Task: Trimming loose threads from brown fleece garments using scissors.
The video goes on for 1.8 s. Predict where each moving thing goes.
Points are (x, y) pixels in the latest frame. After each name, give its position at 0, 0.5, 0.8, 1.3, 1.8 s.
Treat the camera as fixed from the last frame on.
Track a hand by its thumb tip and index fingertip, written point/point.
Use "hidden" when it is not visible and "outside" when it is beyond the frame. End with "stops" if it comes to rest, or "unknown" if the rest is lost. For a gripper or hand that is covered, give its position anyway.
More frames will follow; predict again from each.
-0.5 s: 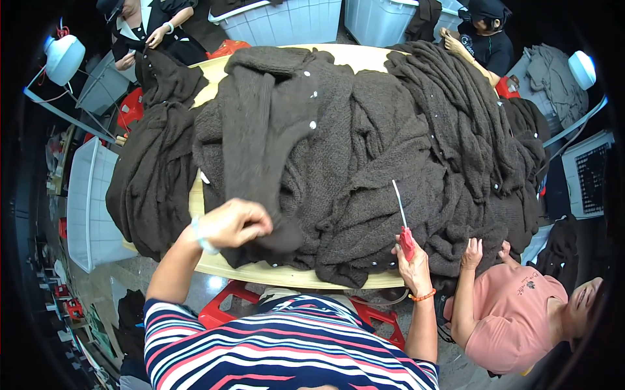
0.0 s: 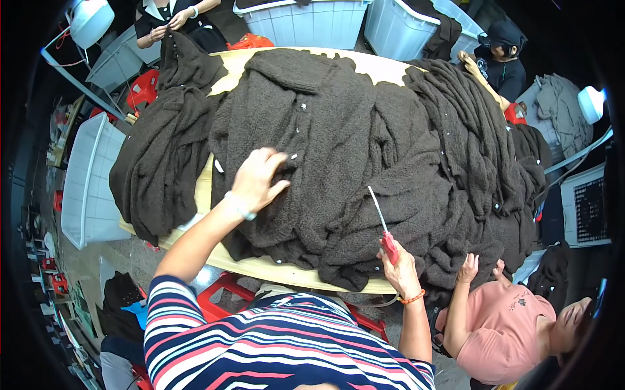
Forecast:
red-handled tool with long metal tip: (385, 229) (385, 229) (368, 235) (333, 190) (340, 227)
left hand: (284, 183)/(284, 156) (314, 247)/(318, 234) (322, 187)/(325, 156) (319, 189)/(325, 158) (320, 205)/(323, 169)
right hand: (384, 252)/(383, 243) (384, 251)/(384, 242) (373, 258)/(372, 245) (341, 215)/(349, 214) (349, 251)/(356, 251)

